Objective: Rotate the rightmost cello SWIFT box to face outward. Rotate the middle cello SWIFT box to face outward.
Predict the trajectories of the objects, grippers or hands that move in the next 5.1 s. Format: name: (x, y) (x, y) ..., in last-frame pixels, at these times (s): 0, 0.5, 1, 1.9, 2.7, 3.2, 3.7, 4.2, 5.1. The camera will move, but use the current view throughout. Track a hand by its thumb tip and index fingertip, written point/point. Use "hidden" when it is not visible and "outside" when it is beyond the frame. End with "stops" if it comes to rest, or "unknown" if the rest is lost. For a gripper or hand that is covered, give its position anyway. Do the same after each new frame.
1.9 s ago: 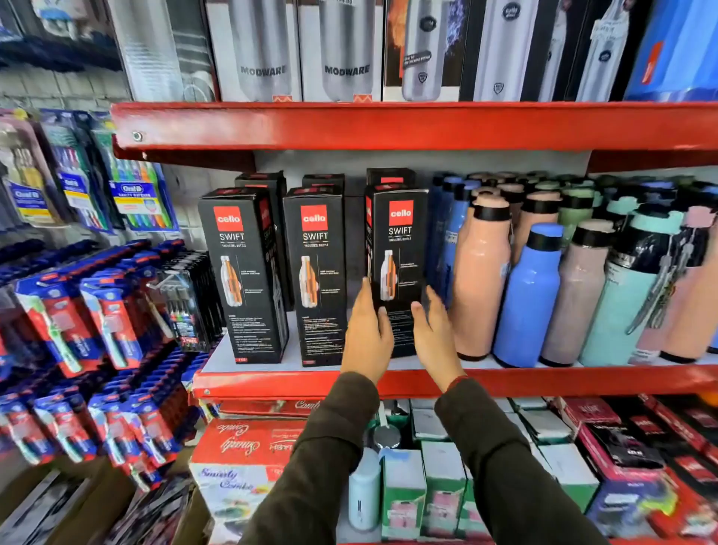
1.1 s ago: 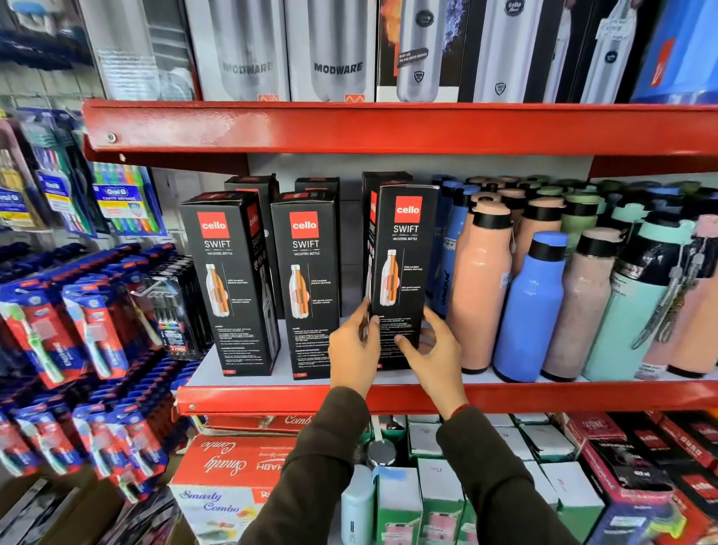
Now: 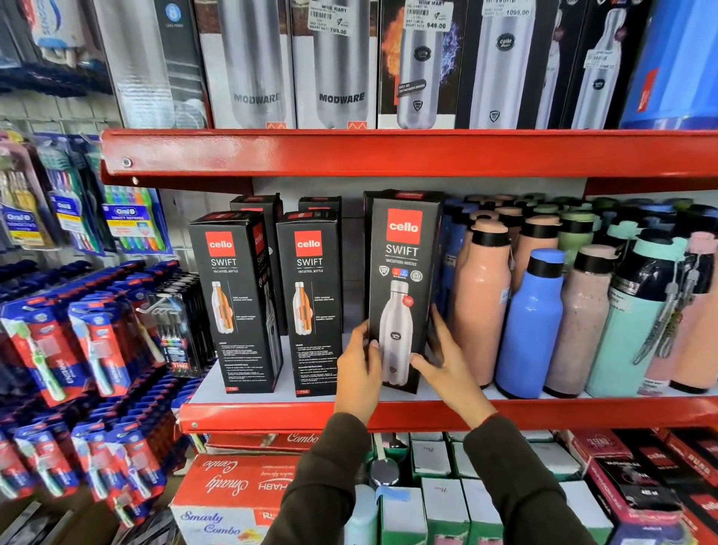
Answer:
left hand: (372, 343)/(374, 322) (373, 347)/(371, 331) (373, 349)/(369, 333) (314, 349)/(302, 321) (285, 345)/(292, 338) (272, 350)/(286, 344) (278, 349)/(276, 332) (288, 354)/(287, 335) (249, 359)/(256, 339)
right hand: (408, 357)/(430, 306) (412, 354)/(421, 311) (411, 356)/(420, 315) (355, 355)/(356, 331) (309, 365)/(335, 323) (296, 363)/(337, 318) (310, 358)/(339, 304) (328, 350)/(337, 308) (306, 362)/(307, 352)

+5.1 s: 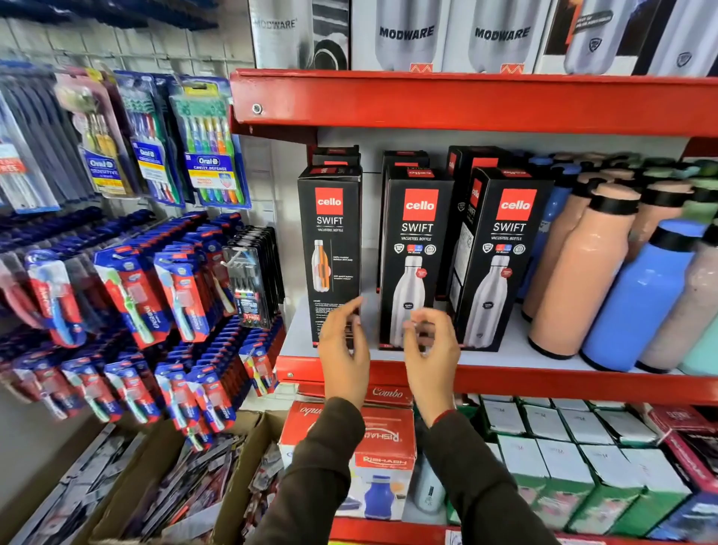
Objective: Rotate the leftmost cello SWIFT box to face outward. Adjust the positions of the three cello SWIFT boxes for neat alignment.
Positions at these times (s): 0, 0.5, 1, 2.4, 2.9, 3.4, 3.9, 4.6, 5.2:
left hand: (355, 319)/(361, 299) (313, 312)/(310, 295) (291, 302)/(307, 296) (304, 304)/(305, 288) (302, 314)/(302, 295) (302, 322)/(299, 303) (385, 318)/(374, 285) (383, 314)/(381, 306) (383, 327)/(375, 313)
right hand: (410, 324)/(412, 315) (357, 318)/(364, 293) (328, 315)/(349, 290) (342, 318)/(350, 283) (344, 311)/(345, 297) (349, 319)/(351, 307) (425, 310)/(443, 289) (429, 316)/(431, 301) (434, 327)/(434, 313)

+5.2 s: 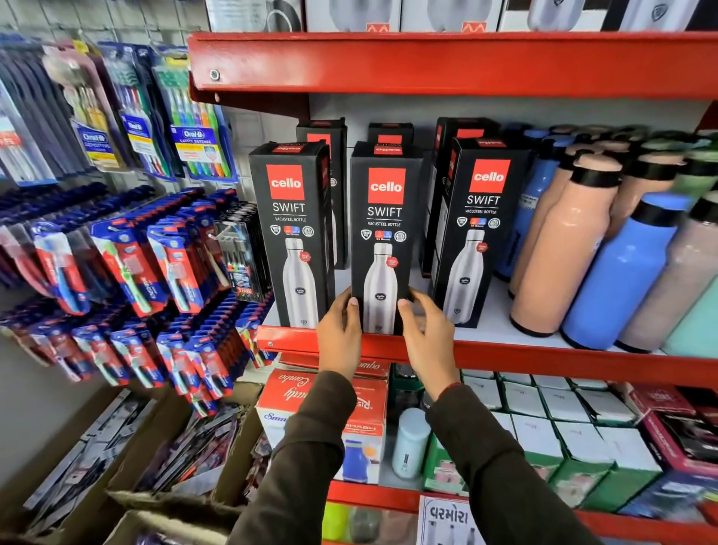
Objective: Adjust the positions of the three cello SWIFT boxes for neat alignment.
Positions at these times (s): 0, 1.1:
left hand: (353, 299)/(349, 287) (439, 286)/(437, 282)
right hand: (403, 300)/(406, 287) (486, 288)/(490, 275)

